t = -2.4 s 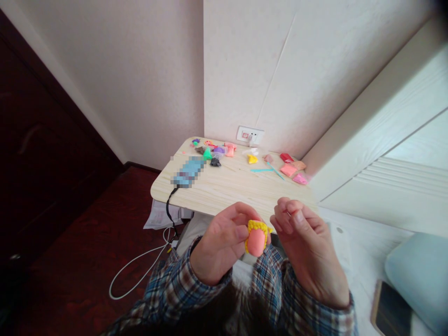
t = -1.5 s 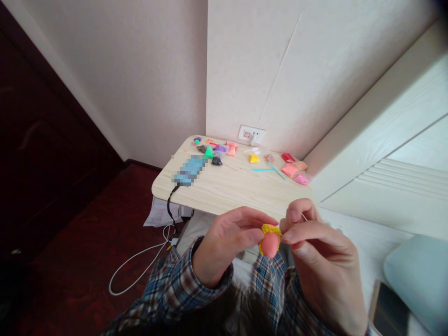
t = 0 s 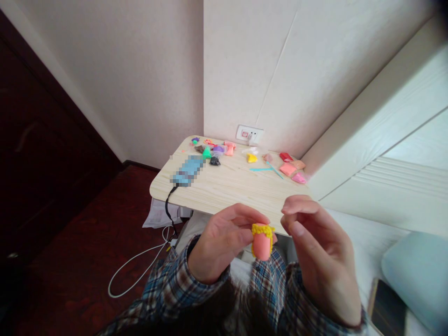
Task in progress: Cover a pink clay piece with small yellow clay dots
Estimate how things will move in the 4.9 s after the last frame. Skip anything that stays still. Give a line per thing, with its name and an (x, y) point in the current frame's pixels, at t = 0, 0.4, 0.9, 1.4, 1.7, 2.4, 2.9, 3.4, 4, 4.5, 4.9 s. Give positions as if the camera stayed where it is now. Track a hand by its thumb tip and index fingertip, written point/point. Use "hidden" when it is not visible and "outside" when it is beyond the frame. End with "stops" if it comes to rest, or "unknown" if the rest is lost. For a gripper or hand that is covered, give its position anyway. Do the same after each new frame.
pink clay piece with yellow dots: (262, 243) (260, 245) (258, 245) (255, 246) (261, 248) (270, 254) (275, 256) (277, 256) (263, 262) (245, 262) (246, 259)
small yellow clay lump: (272, 230) (274, 233) (275, 234) (272, 235) (274, 235) hidden hidden hidden (278, 242) (273, 249) (273, 246)
left hand: (266, 233)/(265, 229) (257, 232)/(256, 233) (256, 235)/(256, 233) (252, 236)/(252, 233) (260, 236)/(256, 234) (273, 248)/(272, 238) (281, 250)/(275, 238) (281, 254)/(278, 240) (265, 252)/(265, 246) (247, 250)/(233, 249) (249, 247)/(238, 248)
right hand: (286, 221)/(281, 216) (269, 227)/(268, 234) (276, 218)/(276, 232) (299, 210)/(288, 227) (318, 220)/(302, 237) (309, 244)/(302, 257) (279, 245)/(278, 252) (289, 242)/(287, 226) (297, 235)/(288, 229) (273, 240)/(271, 257) (277, 230)/(273, 248)

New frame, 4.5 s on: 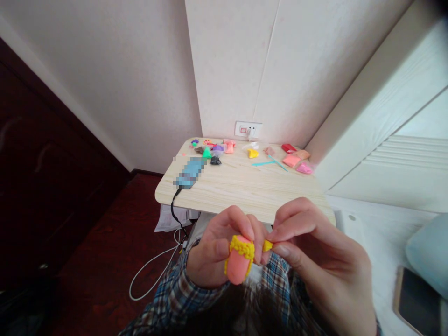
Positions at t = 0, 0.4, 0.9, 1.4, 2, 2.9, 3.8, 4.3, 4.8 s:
pink clay piece with yellow dots: (239, 260) (241, 256) (234, 250) (239, 248) (265, 241) (276, 242) (273, 237) (277, 242) (272, 246)
small yellow clay lump: (267, 245) (268, 242) (262, 238) (264, 237) hidden hidden hidden hidden hidden
thin wooden toothpick: hidden (290, 228) (281, 212) hidden hidden hidden hidden hidden hidden
left hand: (237, 248)/(230, 248) (240, 245)/(235, 246) (234, 237)/(231, 244) (237, 236)/(244, 242) (266, 235)/(270, 227) (281, 254)/(282, 226) (291, 270)/(281, 220) (296, 272)/(284, 226) (292, 296)/(274, 229)
right hand: (266, 236)/(267, 253) (272, 226)/(270, 244) (296, 197)/(273, 210) (289, 206)/(280, 221) (293, 225)/(289, 236) (287, 235)/(283, 239) (277, 230)/(276, 225) (285, 228)/(282, 213) (297, 223)/(290, 210)

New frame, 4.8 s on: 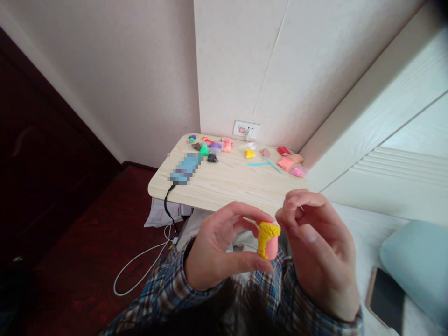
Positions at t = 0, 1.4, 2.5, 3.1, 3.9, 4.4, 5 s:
pink clay piece with yellow dots: (269, 241) (251, 236) (239, 225) (240, 224) (246, 213) (256, 222) (263, 235)
small yellow clay lump: hidden (271, 232) (262, 220) (262, 219) (261, 211) hidden hidden
left hand: (285, 288)/(271, 225) (242, 268)/(259, 225) (234, 246)/(246, 215) (237, 242)/(249, 215) (245, 223)/(246, 206) (261, 247)/(254, 212) (271, 268)/(267, 220)
right hand: (293, 220)/(286, 208) (271, 225)/(268, 232) (284, 206)/(272, 213) (294, 202)/(283, 221) (269, 183)/(264, 201) (277, 198)/(276, 209) (280, 228)/(265, 228)

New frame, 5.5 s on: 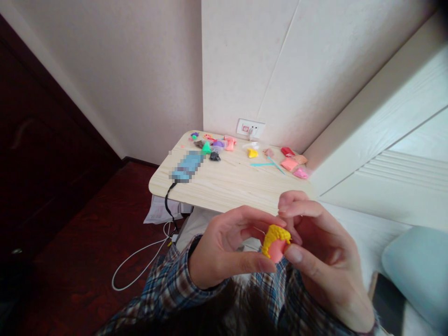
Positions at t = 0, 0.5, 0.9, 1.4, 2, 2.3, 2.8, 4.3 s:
pink clay piece with yellow dots: (277, 245) (278, 247) (266, 239) (255, 235) (245, 231) (246, 231) (261, 250) (261, 251)
small yellow clay lump: hidden hidden (284, 234) (281, 232) (273, 231) (272, 229) (278, 229) (282, 250)
thin wooden toothpick: hidden hidden (311, 209) (301, 212) (290, 216) (285, 218) hidden hidden
left hand: (284, 279)/(282, 227) (289, 301)/(287, 232) (272, 278)/(275, 226) (253, 264)/(262, 221) (246, 263)/(255, 217) (250, 258)/(253, 220) (252, 317)/(266, 231) (256, 294)/(268, 235)
right hand: (282, 243)/(278, 218) (287, 234)/(287, 196) (322, 233)/(305, 201) (312, 215)/(300, 217) (274, 225)/(270, 225) (281, 226)/(267, 218) (277, 224)/(272, 230) (278, 240)/(275, 246)

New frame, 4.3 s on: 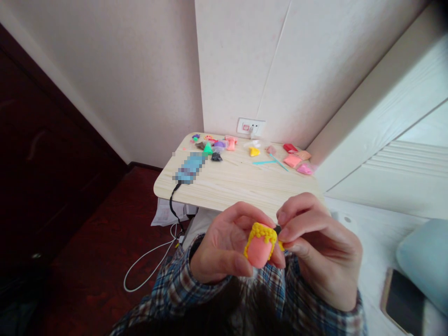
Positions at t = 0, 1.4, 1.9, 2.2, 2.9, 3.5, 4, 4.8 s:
pink clay piece with yellow dots: (260, 246) (253, 230) (252, 230) (253, 231) (254, 230) (266, 231) (278, 237) (282, 239)
small yellow clay lump: (281, 245) (273, 231) (273, 230) (274, 231) (275, 229) hidden hidden hidden
left hand: (255, 288)/(267, 231) (247, 261)/(252, 222) (251, 256)/(254, 219) (251, 257)/(259, 217) (252, 251)/(259, 216) (273, 260)/(267, 218) (287, 272)/(283, 223) (289, 275)/(286, 225)
right hand: (278, 236)/(275, 242) (301, 199)/(291, 208) (300, 194)/(295, 206) (290, 199)/(293, 206) (297, 203)/(290, 202) (313, 213)/(301, 225) (297, 234)/(289, 240) (285, 233)/(285, 213)

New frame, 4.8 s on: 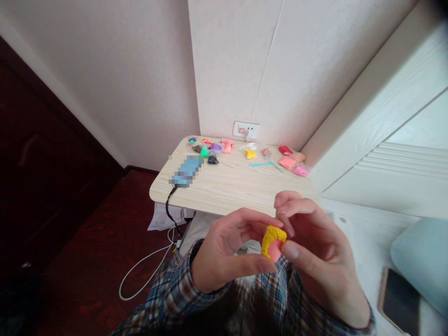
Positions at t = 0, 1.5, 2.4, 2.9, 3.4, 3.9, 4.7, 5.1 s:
pink clay piece with yellow dots: (274, 244) (256, 245) (245, 240) (248, 236) (248, 235) (247, 235) (257, 237) (259, 239)
small yellow clay lump: hidden (273, 240) (266, 236) (267, 233) (267, 233) (266, 232) (271, 234) (272, 235)
left hand: (281, 280)/(278, 229) (252, 286)/(260, 230) (247, 272)/(261, 227) (250, 261)/(255, 226) (246, 256)/(255, 224) (246, 257)/(253, 222) (260, 264)/(257, 223) (262, 268)/(259, 224)
right hand: (276, 237)/(277, 217) (270, 232)/(267, 238) (301, 202)/(291, 218) (301, 207)/(296, 217) (298, 195)/(291, 213) (303, 196)/(294, 216) (267, 236)/(266, 241) (269, 232)/(272, 235)

